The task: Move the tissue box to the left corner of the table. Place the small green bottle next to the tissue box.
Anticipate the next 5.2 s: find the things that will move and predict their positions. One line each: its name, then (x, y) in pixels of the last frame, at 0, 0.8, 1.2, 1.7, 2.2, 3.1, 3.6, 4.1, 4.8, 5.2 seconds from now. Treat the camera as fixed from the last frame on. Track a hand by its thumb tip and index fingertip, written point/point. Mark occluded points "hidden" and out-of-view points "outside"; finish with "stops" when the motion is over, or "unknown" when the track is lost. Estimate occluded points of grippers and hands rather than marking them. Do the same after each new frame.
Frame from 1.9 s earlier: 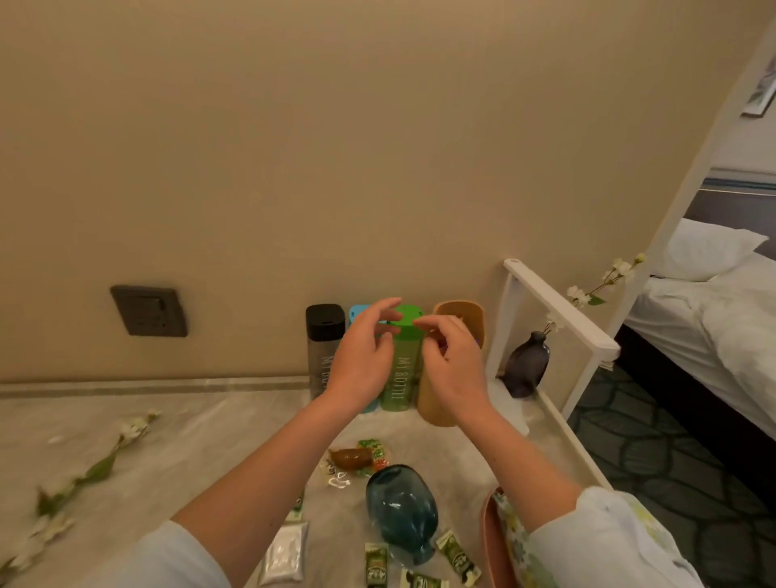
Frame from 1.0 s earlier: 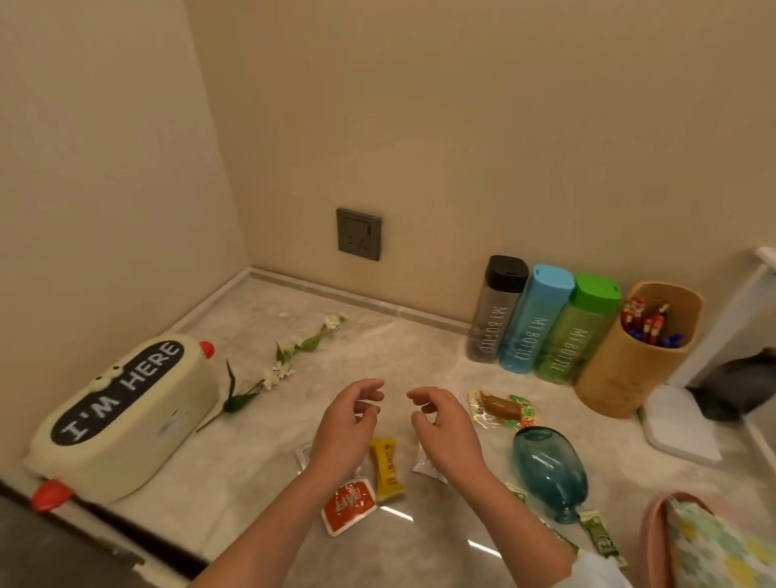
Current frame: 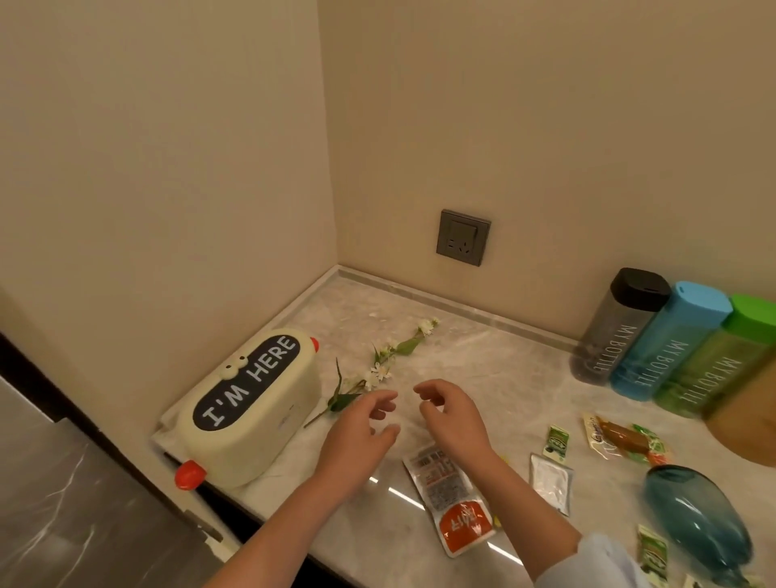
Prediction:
cream "I'M HERE" tissue box: (249, 406) (268, 404) (282, 388) (346, 286) (379, 293) (387, 293) stops
small green glass bottle: (697, 519) (697, 519) (697, 519) (697, 519) (697, 519) (697, 519) (687, 516) (666, 473) (545, 344) (541, 338)
left hand: (398, 423)/(398, 387) (263, 361)/(238, 348) (299, 356)/(273, 346) (361, 299)/(363, 259) (386, 302)/(399, 272) (558, 369)/(571, 332) (689, 492)/(689, 451) (671, 427)/(665, 443) (551, 352)/(522, 336) (548, 365)/(533, 334)
right hand: (425, 403)/(412, 387) (285, 348)/(286, 321) (313, 339)/(314, 311) (398, 300)/(398, 273) (417, 313)/(418, 297) (596, 388)/(607, 358) (687, 505)/(722, 491) (658, 444)/(677, 441) (561, 317)/(563, 315) (560, 335)/(559, 319)

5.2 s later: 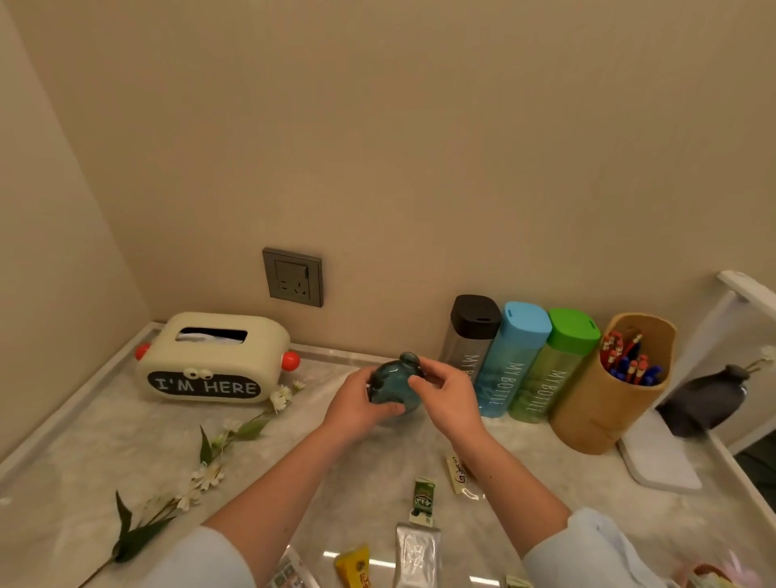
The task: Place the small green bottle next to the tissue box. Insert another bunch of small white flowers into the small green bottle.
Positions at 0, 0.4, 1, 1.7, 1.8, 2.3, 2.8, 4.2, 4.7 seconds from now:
small green glass bottle: (395, 383) (402, 374) (407, 368) stops
white flower sprig with leaves: (204, 476) (204, 476) (204, 476) (204, 476) (204, 476) (210, 485) (290, 410) (434, 262) (418, 280)
left hand: (406, 411)/(390, 375) (408, 396)/(394, 363) (412, 387)/(396, 350) (338, 408)/(329, 379) (308, 420)/(301, 396) (194, 498)/(196, 477) (292, 419)/(296, 410) (438, 292)/(436, 283) (421, 318)/(419, 313)
right hand: (412, 377)/(411, 356) (428, 401)/(426, 382) (424, 408)/(416, 394) (369, 418)/(355, 410) (349, 426)/(332, 420) (267, 468)/(259, 457) (292, 384)/(296, 381) (433, 260)/(429, 255) (419, 285)/(422, 297)

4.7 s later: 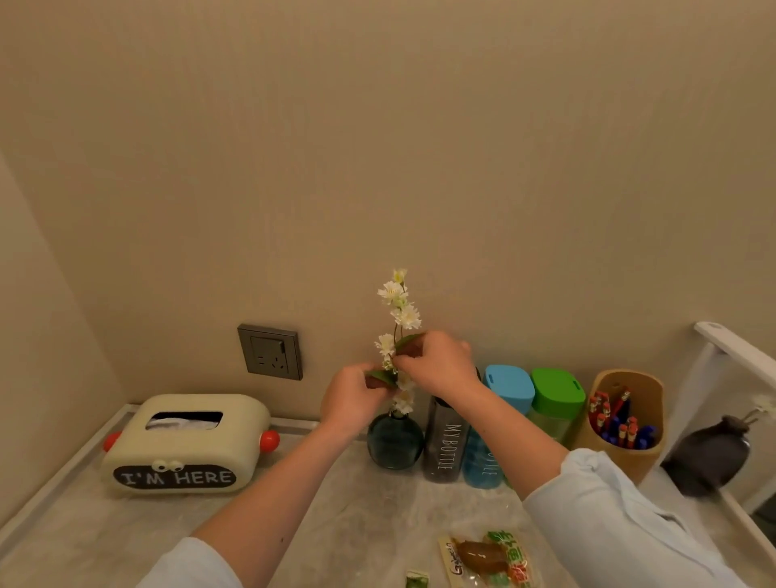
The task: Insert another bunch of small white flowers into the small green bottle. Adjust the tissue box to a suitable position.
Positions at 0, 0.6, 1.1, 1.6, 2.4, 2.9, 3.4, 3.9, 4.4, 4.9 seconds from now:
cream "I'M HERE" tissue box: (188, 443) (188, 443) (188, 443) (188, 443) (188, 443) (191, 442) (265, 441) (290, 444) (286, 449) (286, 449)
white flower sprig with leaves: (395, 348) (402, 352) (440, 358) stops
left hand: (402, 388)/(398, 383) (403, 391)/(401, 387) (394, 386)/(384, 362) (366, 415)/(360, 393) (219, 467)/(212, 443) (160, 429)/(145, 405) (244, 435)/(228, 402) (271, 440)/(252, 406) (381, 498)/(390, 470) outside
right hand: (396, 354)/(401, 365) (405, 364)/(414, 354) (445, 370)/(517, 301) (418, 428)/(403, 421) (270, 492)/(269, 451) (213, 464)/(234, 419) (282, 463)/(310, 419) (306, 465)/(337, 422) (434, 532)/(444, 489) outside

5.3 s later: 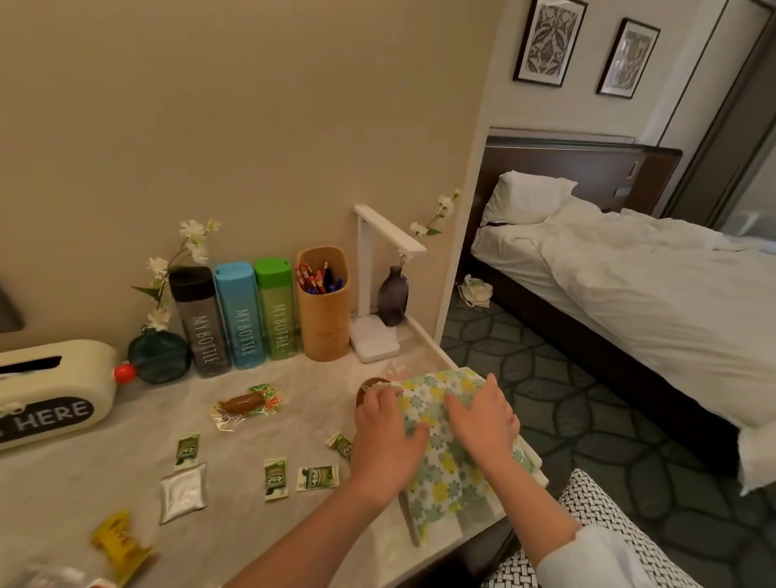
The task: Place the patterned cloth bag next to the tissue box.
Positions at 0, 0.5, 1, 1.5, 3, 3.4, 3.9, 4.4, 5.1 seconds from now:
floral cloth bag: (451, 449) (437, 437) (309, 394) (78, 410) outside outside outside outside outside
left hand: (425, 416)/(399, 381) (409, 393)/(378, 373) (261, 335)/(206, 335) outside outside outside outside outside outside
right hand: (450, 390)/(494, 374) (465, 369)/(464, 370) (343, 308)/(337, 299) (104, 333)/(127, 311) outside outside outside (22, 376)/(24, 356) (26, 398)/(44, 360)

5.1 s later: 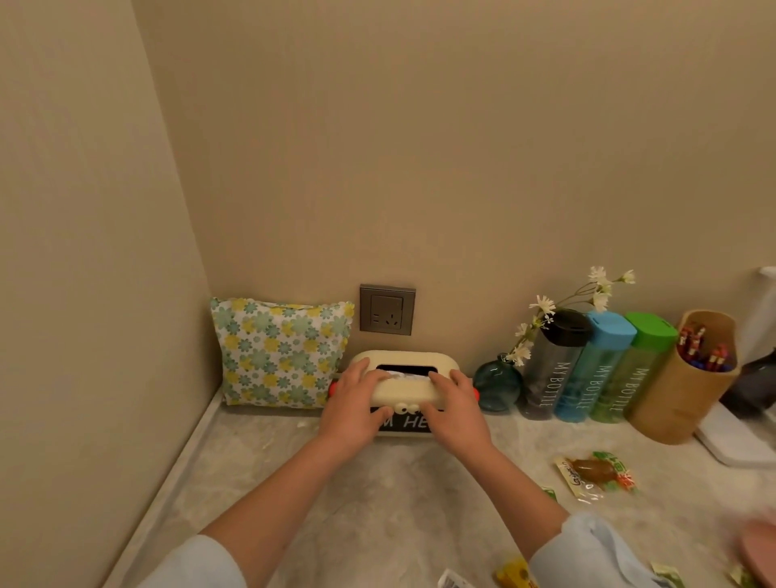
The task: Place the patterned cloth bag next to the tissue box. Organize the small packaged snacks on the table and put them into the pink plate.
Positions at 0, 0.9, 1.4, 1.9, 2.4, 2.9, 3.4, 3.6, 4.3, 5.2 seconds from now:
small green candy packet: (667, 573) (667, 573) (706, 572) (748, 571) outside outside outside outside outside hidden
small green candy packet: (742, 578) outside outside outside outside outside outside outside outside hidden
small green candy packet: (550, 495) (550, 495) (550, 495) (550, 495) (550, 495) (550, 495) (550, 495) (550, 495) (593, 529) hidden
brown snack in clear wrapper: (594, 473) (594, 473) (594, 473) (594, 473) (594, 473) (594, 473) (594, 473) (591, 473) (635, 493) outside
left hand: (392, 406)/(388, 369) (724, 534)/(720, 497) outside outside outside outside (611, 491)/(606, 456) (589, 509)/(545, 467) (620, 523)/(610, 526) outside
right hand: (427, 403)/(431, 369) outside/(761, 513) outside/(755, 580) outside outside outside (678, 512)/(658, 457) (617, 504)/(602, 444) (643, 496)/(634, 476) outside

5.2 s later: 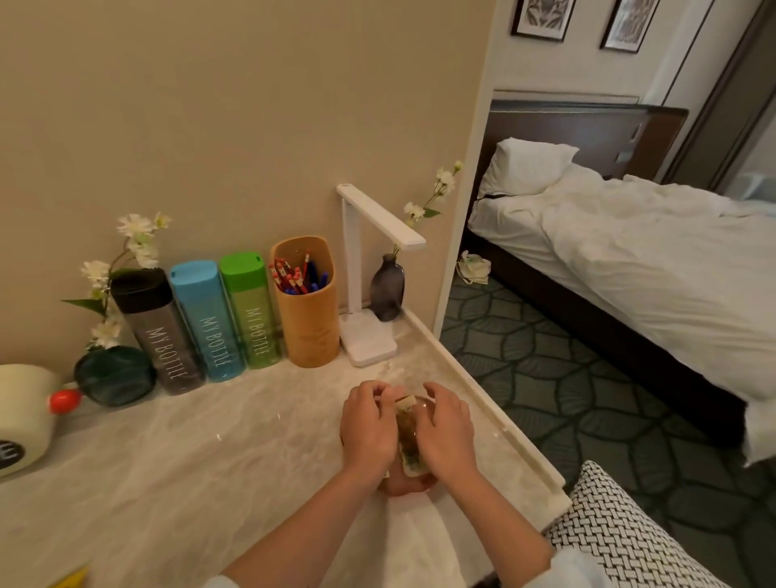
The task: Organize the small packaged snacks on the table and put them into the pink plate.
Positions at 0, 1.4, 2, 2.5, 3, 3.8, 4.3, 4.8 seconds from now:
pink plate: (406, 455) (406, 455) (406, 455) (406, 455) (407, 452) (340, 438) (208, 459) (134, 458)
brown snack in clear wrapper: (410, 434) (405, 443) (405, 443) (403, 428) (402, 413) (336, 401) (198, 422) (127, 418)
yellow snack packet: (70, 580) outside (158, 515) (391, 420) (410, 479) (349, 467) (221, 490) (151, 486)
silver and orange snack pouch: hidden outside outside (357, 445) (417, 439) (340, 431) (208, 453) (135, 452)
left hand: (386, 386)/(389, 388) outside outside (328, 425)/(328, 423) (394, 416)/(387, 401) (323, 440)/(277, 415) (180, 463)/(130, 451) (109, 470)/(54, 438)
right hand: (424, 404)/(422, 382) outside (143, 526)/(133, 502) (386, 431)/(393, 416) (443, 426)/(450, 407) (360, 439)/(359, 400) (226, 454)/(223, 415) (159, 446)/(164, 400)

